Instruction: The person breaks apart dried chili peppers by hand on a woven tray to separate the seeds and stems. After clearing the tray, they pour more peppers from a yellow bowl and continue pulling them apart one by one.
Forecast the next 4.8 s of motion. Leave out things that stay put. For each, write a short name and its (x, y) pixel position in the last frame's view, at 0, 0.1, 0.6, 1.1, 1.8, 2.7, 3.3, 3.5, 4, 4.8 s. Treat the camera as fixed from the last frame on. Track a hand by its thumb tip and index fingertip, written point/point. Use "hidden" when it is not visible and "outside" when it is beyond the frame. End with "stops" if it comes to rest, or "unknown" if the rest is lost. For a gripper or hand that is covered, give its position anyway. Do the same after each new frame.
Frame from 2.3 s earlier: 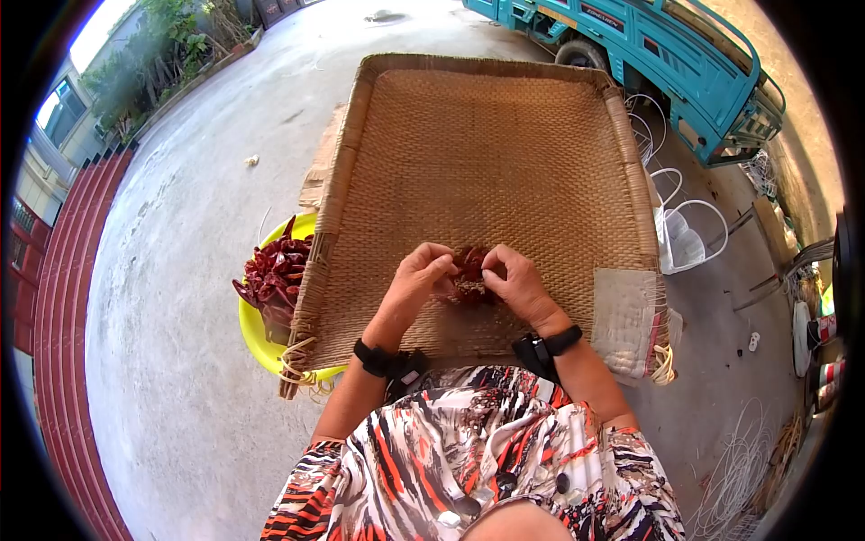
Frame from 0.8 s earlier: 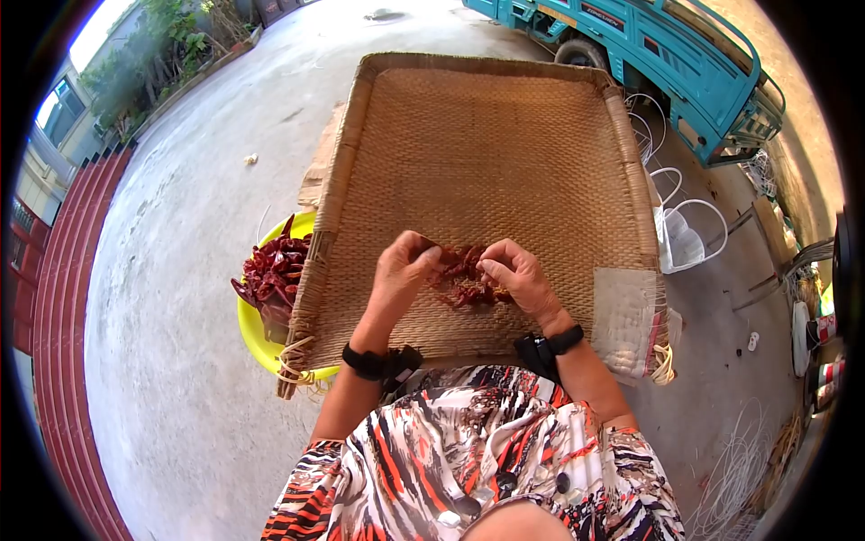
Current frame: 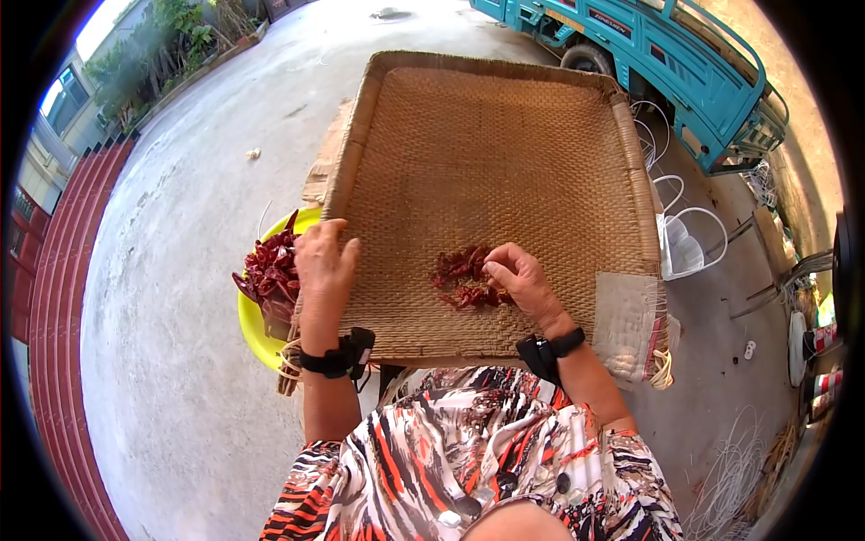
small dried chili scrap: hidden hidden (474, 265) (472, 259) (478, 262) (411, 226) hidden hidden hidden hidden
left hand: (355, 242)/(340, 224) (400, 253)/(389, 232) (459, 300)/(464, 287) (457, 267)/(452, 264) (469, 262)/(468, 263) (407, 241)/(401, 235) (346, 235)/(327, 214) (434, 293)/(432, 261) (463, 278)/(471, 260) (489, 256)/(486, 247)

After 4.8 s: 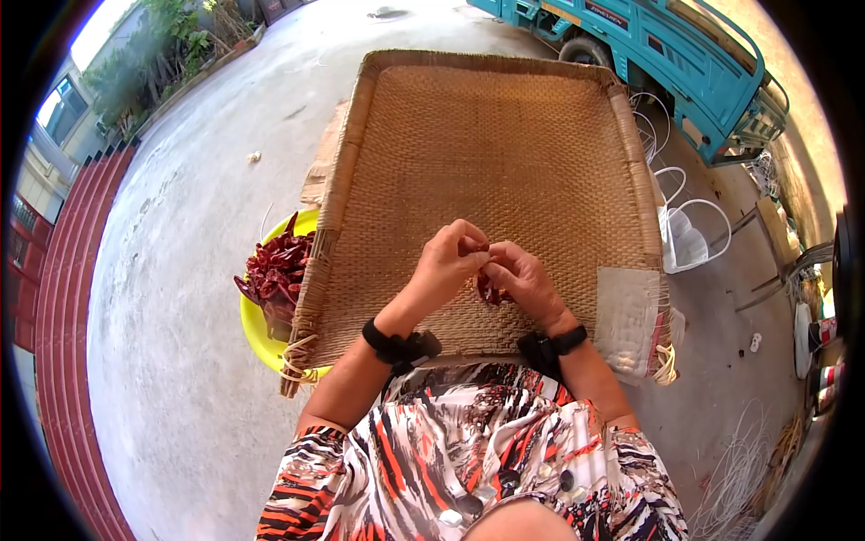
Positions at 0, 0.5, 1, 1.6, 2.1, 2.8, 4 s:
small dried chili scrap: (477, 250) (476, 268) (393, 225) hidden hidden hidden hidden
small clump of chili scraps: (429, 284) (429, 284) (429, 284) (429, 284) (440, 287) (340, 234) hidden
left hand: (487, 254)/(483, 244) (471, 256)/(474, 260) (392, 221)/(388, 216) (366, 246)/(355, 230) (435, 299)/(442, 281) (341, 239)/(338, 231) (488, 294)/(493, 287)
right hand: (489, 262)/(483, 258) (484, 270)/(481, 269) (506, 246)/(501, 249) (523, 234)/(513, 244) stops

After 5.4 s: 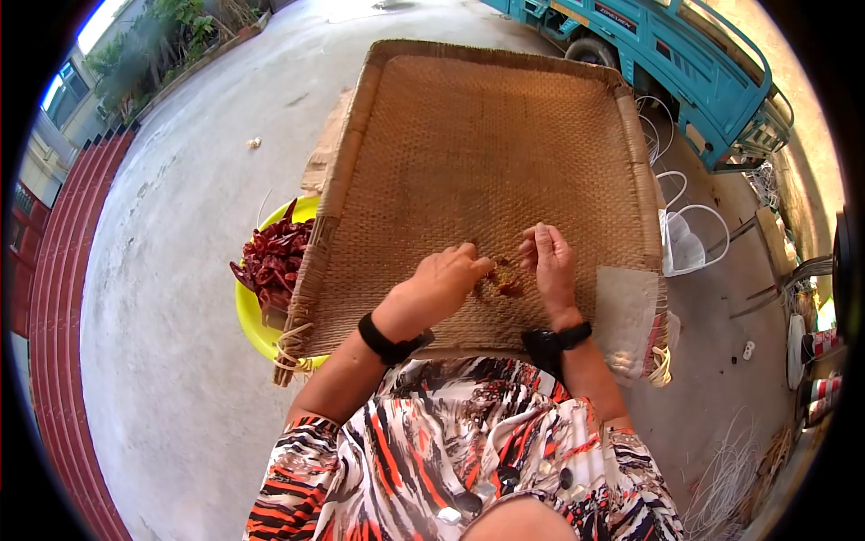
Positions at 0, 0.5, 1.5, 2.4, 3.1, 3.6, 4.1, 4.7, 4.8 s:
left hand: (461, 278)/(488, 270) (483, 272)/(485, 266) (410, 249)/(403, 226) (502, 260)/(501, 250) (518, 296)/(526, 268) (512, 294)/(524, 267) (509, 286)/(513, 278) stops
right hand: (541, 225)/(525, 236) (538, 226)/(523, 237) (533, 228)/(520, 240) (532, 229)/(520, 239) (534, 228)/(522, 240) (534, 229)/(523, 238) (542, 226)/(530, 236) (563, 224)/(547, 229) (563, 223)/(547, 229)

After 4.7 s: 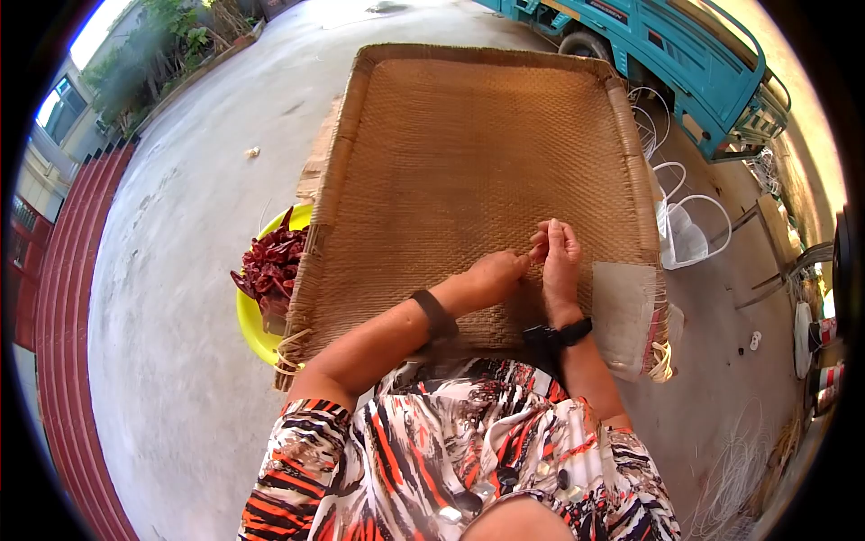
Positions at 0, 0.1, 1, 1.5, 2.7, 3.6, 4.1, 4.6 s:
yellow plastic bowl: (283, 291) (283, 291) (283, 291) (293, 294) (274, 152) (451, 58) (421, 42) (663, 122)
heap of dried red chili peppers: (273, 266) (273, 266) (273, 266) (273, 266) (274, 144) (473, 213) (482, 226) (482, 226)
left hand: (515, 285)/(518, 274) (509, 282)/(514, 273) (272, 307)/(265, 290) (281, 344)/(285, 341) (212, 228)/(216, 211) (337, 152)/(337, 77) (336, 141)/(314, 108) (342, 270)/(354, 213)
right hand: (557, 221)/(541, 227) (556, 221)/(540, 227) (548, 220)/(534, 228) (540, 223)/(527, 233) (545, 223)/(532, 233) (541, 224)/(535, 221) (579, 215)/(570, 189) (670, 249)/(667, 235)

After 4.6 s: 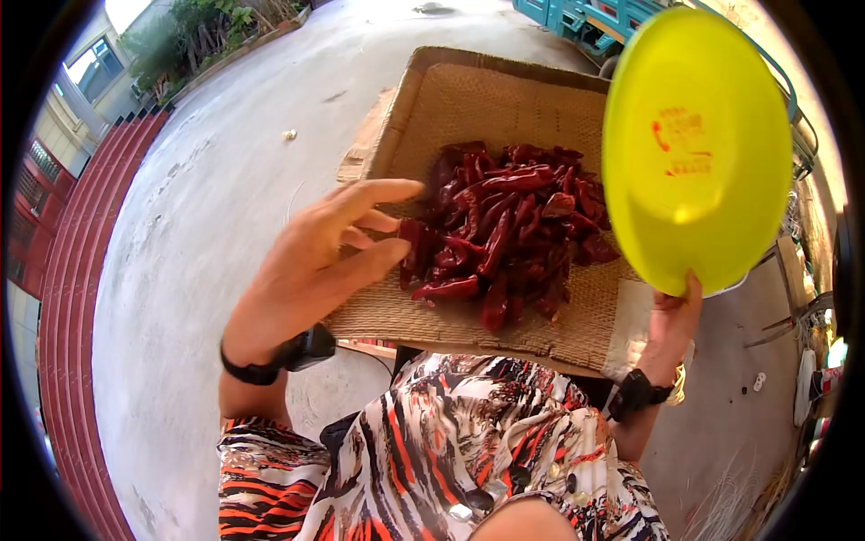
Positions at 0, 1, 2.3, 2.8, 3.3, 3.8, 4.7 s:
yellow plastic bowl: (697, 151) (684, 331) (689, 343) stops
long dried red chili: hidden hidden (546, 264) (556, 296) (571, 308) stops
wide dried red chili: hidden hidden (422, 248) (422, 248) (422, 241) (517, 269) (690, 321)
left hand: (399, 246)/(415, 194) (483, 243)/(491, 233) (508, 278)/(516, 262) (542, 299)/(546, 295) (416, 239)/(409, 222) (490, 256)/(482, 249) (513, 254)/(522, 253)
right hand: (692, 275)/(690, 261) (700, 377)/(699, 377) (598, 281)/(590, 259) (587, 275)/(579, 280) (697, 313)/(695, 298) (597, 295)/(588, 280) (697, 317)/(689, 301)

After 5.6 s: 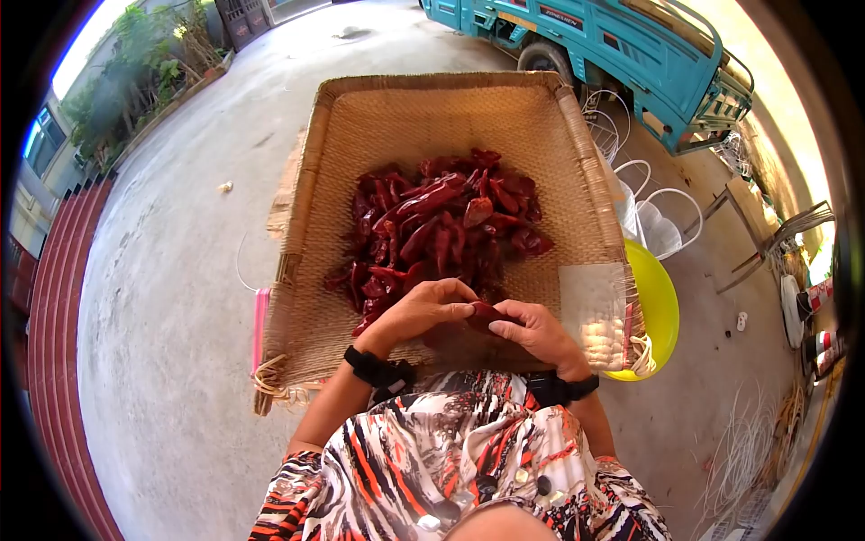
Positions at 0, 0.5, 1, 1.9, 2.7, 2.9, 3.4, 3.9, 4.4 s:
short dried red chili: (477, 211) (477, 211) (473, 209) (569, 235) hidden hidden hidden hidden hidden
glossy dried red chili: hidden hidden hidden hidden (493, 231) (470, 256) (463, 276) (642, 260) hidden
left hand: (472, 311)/(477, 303) (460, 294)/(464, 281) (458, 297)/(463, 287) (444, 283)/(447, 256) (442, 280)/(450, 257) (433, 270)/(445, 251) (438, 283)/(442, 275) (394, 241)/(387, 226) (411, 225)/(410, 216)
right hand: (491, 326)/(484, 318) (642, 265)/(628, 254) (479, 229)/(469, 204) (586, 245)/(582, 236) (511, 233)/(508, 226) (505, 245)/(498, 242) (495, 262)/(488, 262) (663, 261)/(668, 259) (506, 243)/(508, 225)

